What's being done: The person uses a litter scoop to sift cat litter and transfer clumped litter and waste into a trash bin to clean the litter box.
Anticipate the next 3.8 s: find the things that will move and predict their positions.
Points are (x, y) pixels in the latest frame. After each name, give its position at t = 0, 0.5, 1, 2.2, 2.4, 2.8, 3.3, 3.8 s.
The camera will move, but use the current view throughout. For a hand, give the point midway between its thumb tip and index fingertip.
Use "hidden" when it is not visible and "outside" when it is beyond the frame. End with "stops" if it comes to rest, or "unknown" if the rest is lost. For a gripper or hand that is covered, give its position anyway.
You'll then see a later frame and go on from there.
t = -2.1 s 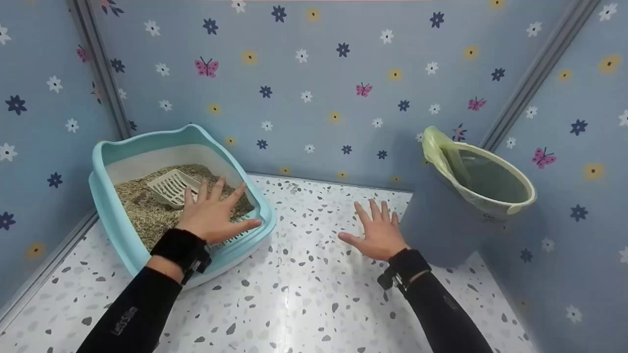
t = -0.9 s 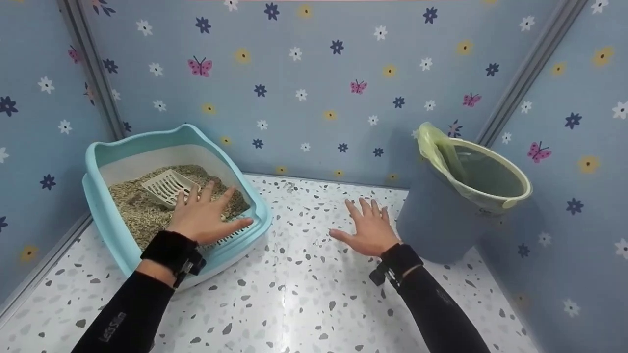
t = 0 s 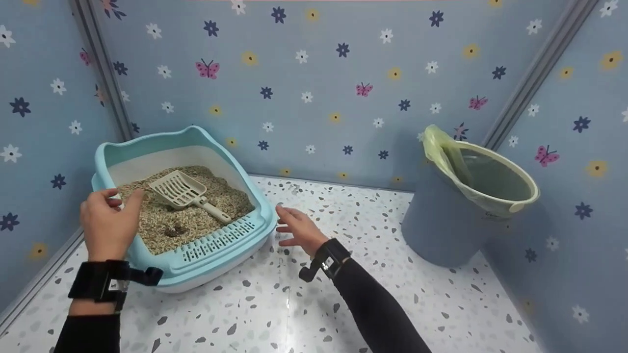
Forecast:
light blue litter box: (182, 209) (183, 208) (182, 209) (187, 209) (196, 211) (217, 214) (247, 216) (267, 217)
left hand: (124, 185) (118, 200) (116, 203) (122, 202) (131, 200) (152, 199) (184, 195) (209, 192)
right hand: (272, 204) (258, 210) (255, 209) (260, 215) (266, 219) (282, 227) (303, 237) (320, 245)

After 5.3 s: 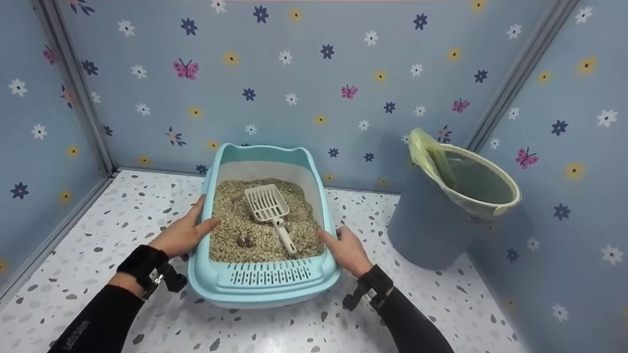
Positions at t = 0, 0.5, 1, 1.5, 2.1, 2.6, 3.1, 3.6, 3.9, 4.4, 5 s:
light blue litter box: (265, 226) (271, 228) (277, 233) (280, 239) (282, 244) stops
beige slotted litter scoop: (270, 210) (270, 210) (270, 210) (270, 210) (270, 210) (270, 210) (288, 221) (284, 221) (281, 220) (281, 220) (301, 231)
left hand: (206, 199) (214, 201) (219, 206) (220, 212) (220, 218) stops
right hand: (318, 230) (325, 237) (331, 241) (335, 248) (338, 254) (315, 240) (298, 253) (297, 254) (302, 251) (298, 232) (320, 229)

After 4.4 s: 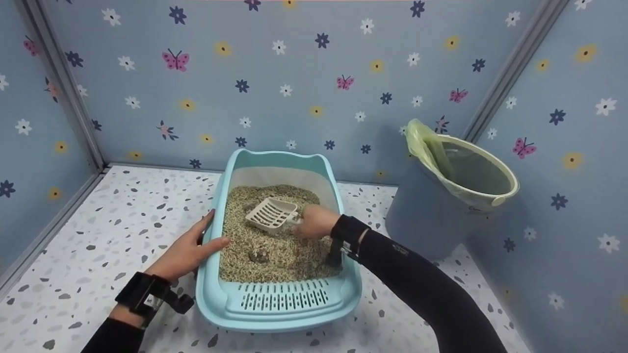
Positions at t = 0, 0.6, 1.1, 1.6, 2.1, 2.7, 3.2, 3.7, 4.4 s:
beige slotted litter scoop: (277, 217) (298, 230) (321, 254) (317, 257) (309, 259) (286, 259) (269, 255) (265, 253) (258, 249)
brown litter and waste clumps: (258, 256) (258, 256) (258, 256) (258, 256) (258, 256) (258, 256) (247, 246) stops
right hand: (295, 226) (317, 223) (336, 236) (332, 236) (316, 254) (294, 255) (281, 252) (277, 248) (271, 243)

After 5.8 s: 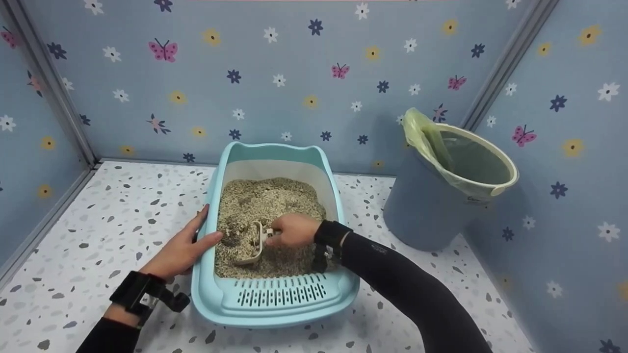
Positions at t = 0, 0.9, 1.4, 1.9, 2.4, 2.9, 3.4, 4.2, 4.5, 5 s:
beige slotted litter scoop: (249, 243) (248, 240) (246, 239) (245, 237) (247, 231) (255, 221) (264, 210) (275, 203) (277, 201) (281, 202)
brown litter and waste clumps: (232, 236) (234, 232) (232, 231) (232, 228) (232, 224) (240, 214) (250, 201) (265, 196) (269, 196) (277, 201)
right hand: (269, 234) (271, 233) (269, 232) (268, 231) (269, 228) (277, 223) (286, 218) (291, 216) stops

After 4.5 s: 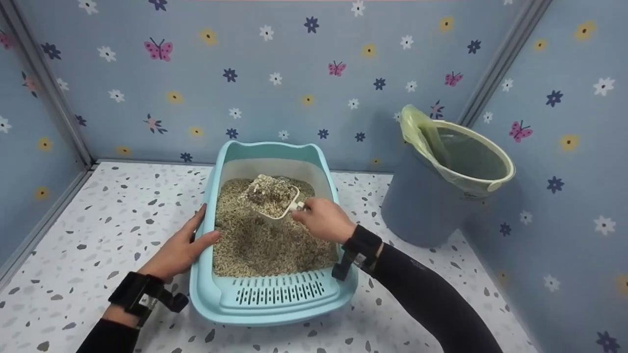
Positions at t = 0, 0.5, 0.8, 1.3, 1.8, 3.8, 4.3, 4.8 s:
beige slotted litter scoop: (275, 199) (279, 201) (279, 197) (284, 206) (283, 200) (286, 207) (283, 207) (280, 207)
brown litter and waste clumps: (266, 194) (275, 199) (277, 196) (281, 205) (282, 202) (288, 206) (285, 207) (282, 207)

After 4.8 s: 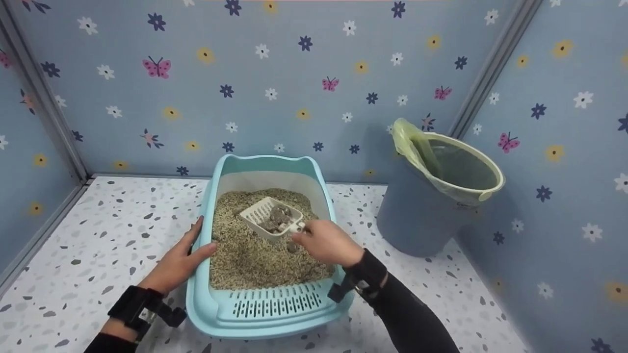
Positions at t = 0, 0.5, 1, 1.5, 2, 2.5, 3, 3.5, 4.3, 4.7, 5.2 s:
beige slotted litter scoop: (276, 220) (274, 220) (274, 224) (275, 228) (278, 220) (276, 220) (281, 213) (296, 195) (348, 155) (374, 143) (417, 136)
brown litter and waste clumps: (278, 220) (275, 219) (275, 224) (276, 228) (279, 219) (276, 219) (282, 213) (297, 195) (349, 155) (376, 143) (419, 134)

